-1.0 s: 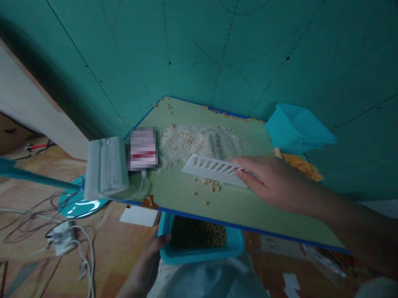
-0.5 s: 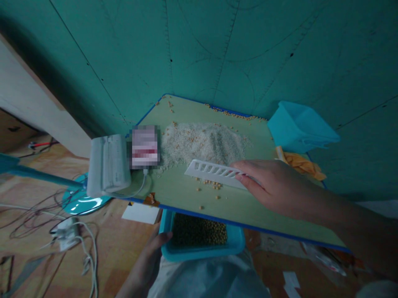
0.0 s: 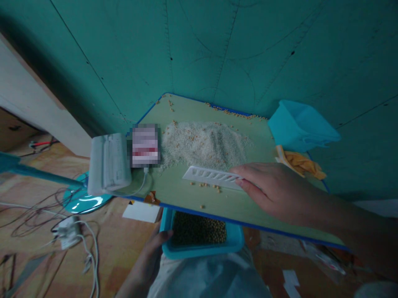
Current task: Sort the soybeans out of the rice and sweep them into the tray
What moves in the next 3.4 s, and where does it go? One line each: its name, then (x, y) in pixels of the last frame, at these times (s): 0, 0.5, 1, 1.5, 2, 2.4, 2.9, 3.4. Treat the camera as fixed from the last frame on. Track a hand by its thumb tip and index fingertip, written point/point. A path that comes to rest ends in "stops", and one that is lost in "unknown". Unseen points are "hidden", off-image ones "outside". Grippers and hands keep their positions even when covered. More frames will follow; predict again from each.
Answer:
white slotted plastic scraper: (216, 178) (218, 175) (214, 180) (214, 183) (212, 193) (212, 210) (229, 188) (241, 185)
small cluster of soybeans: (210, 186) (210, 186) (210, 190) (207, 192) (207, 199) (209, 212) hidden hidden
left hand: (172, 228)/(178, 212) (171, 228)/(178, 211) (170, 228)/(178, 215) (170, 229)/(178, 219) (169, 229)/(177, 223) (169, 229)/(178, 222) (175, 230)/(183, 212) (176, 229)/(184, 211)
right hand: (241, 181)/(232, 182) (240, 176)/(230, 175) (240, 183)/(229, 182) (238, 186)/(227, 185) (241, 196)/(228, 197) (249, 217)/(237, 224) (266, 198)/(251, 200) (272, 189)/(260, 185)

